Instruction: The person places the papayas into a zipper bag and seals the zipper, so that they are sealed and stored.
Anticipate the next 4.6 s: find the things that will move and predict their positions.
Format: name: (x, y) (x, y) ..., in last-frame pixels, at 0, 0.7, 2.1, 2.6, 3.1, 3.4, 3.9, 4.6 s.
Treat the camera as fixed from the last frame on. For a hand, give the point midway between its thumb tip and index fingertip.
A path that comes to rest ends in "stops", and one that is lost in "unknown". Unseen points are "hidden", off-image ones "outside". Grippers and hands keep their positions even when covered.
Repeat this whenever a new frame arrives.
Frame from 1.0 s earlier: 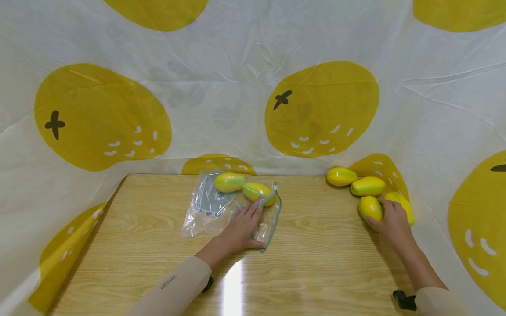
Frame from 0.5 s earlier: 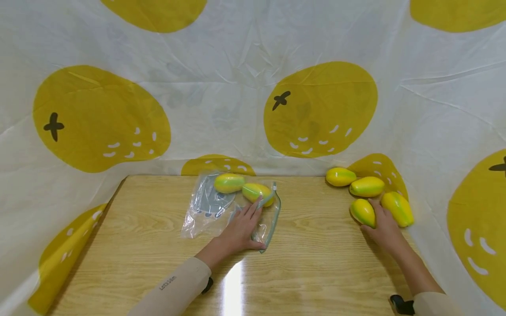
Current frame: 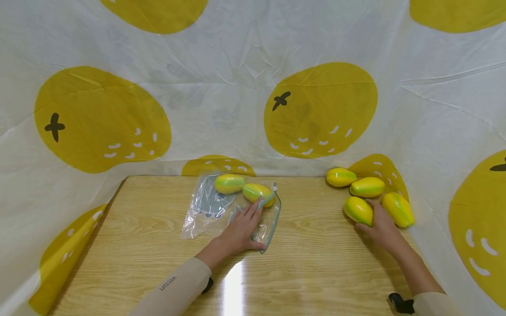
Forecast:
yellow-green papaya: (229, 183) (229, 183) (229, 183) (224, 184) (220, 186) stops
yellow-green papaya: (259, 194) (259, 194) (255, 193) (252, 192) (249, 189) (247, 188) (246, 186) (240, 182)
yellow-green papaya: (358, 211) (331, 206) (276, 215) (271, 214) (267, 211) (266, 209) (259, 207) (249, 202)
right hand: (368, 213) (340, 206) (284, 216) (278, 216) (274, 213) (279, 212) (277, 211) (271, 208)

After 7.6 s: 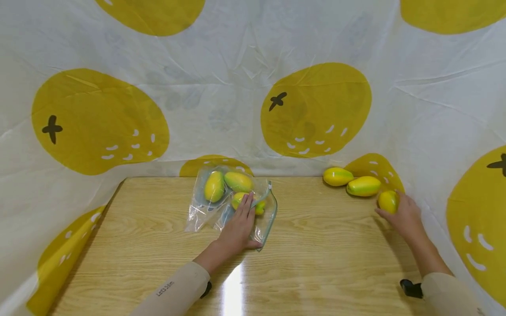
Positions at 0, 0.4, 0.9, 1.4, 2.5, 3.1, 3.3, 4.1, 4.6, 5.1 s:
yellow-green papaya: (247, 203) (247, 203) (247, 203) (247, 203) (247, 203) (247, 203) (247, 203) (234, 200) stops
yellow-green papaya: (389, 204) (384, 208) (383, 209) (373, 200) (307, 197) (285, 206) (281, 207) (273, 209) (272, 207) (268, 208)
right hand: (395, 199) (391, 206) (394, 208) (383, 202) (316, 198) (295, 206) (291, 207) (281, 209) stops

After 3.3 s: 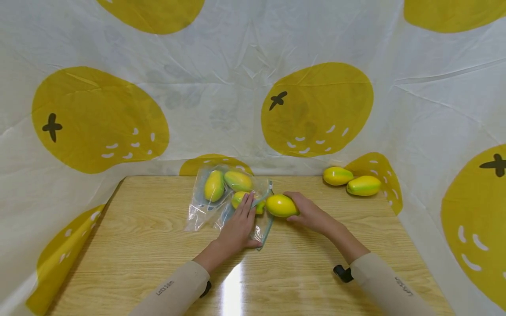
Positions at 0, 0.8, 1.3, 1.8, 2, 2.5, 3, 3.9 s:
yellow-green papaya: (247, 202) (234, 199) (233, 199) (231, 200) (228, 200) stops
yellow-green papaya: (281, 206) (273, 208) (272, 206) (268, 208) (267, 208) (260, 204) (256, 200) (254, 196)
right hand: (291, 206) (281, 209) (282, 204) (282, 207) (280, 207) (276, 204) (276, 199) (281, 194)

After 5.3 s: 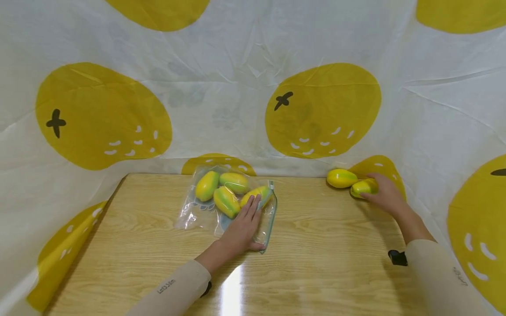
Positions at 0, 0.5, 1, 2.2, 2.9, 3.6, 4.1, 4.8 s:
yellow-green papaya: (365, 188) (363, 189) (364, 194) (339, 203) (293, 210) (274, 219) (270, 220) (265, 218)
right hand: (369, 185) (374, 189) (375, 194) (348, 205) (301, 211) (281, 219) (280, 219) (275, 218)

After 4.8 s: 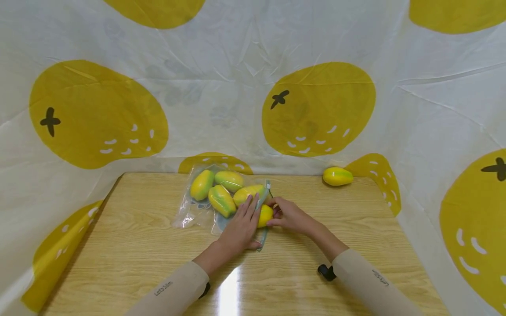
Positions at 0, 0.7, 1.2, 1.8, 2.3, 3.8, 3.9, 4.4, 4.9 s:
yellow-green papaya: (262, 216) (259, 215) (250, 215) stops
right hand: (272, 216) (273, 214) (270, 215) (268, 216) (289, 207) (347, 176) (346, 177) (345, 180) (346, 187)

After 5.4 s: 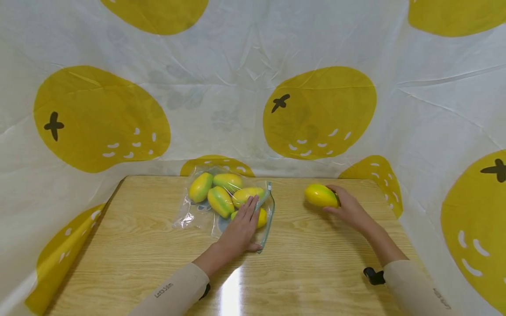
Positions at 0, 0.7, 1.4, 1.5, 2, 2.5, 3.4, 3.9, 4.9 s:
yellow-green papaya: (221, 202) (221, 202) (221, 202) (221, 202) (218, 201) (216, 201) (213, 201) stops
yellow-green papaya: (249, 218) (249, 218) (239, 217) (237, 218) (232, 219) (229, 220) (224, 221) stops
yellow-green papaya: (321, 196) (290, 209) (280, 212) (279, 213) (275, 212) (272, 212) (269, 213) (266, 211) (261, 210)
right hand: (331, 197) (300, 210) (288, 213) (286, 213) (280, 211) (283, 210) (280, 210) (278, 208) (277, 201)

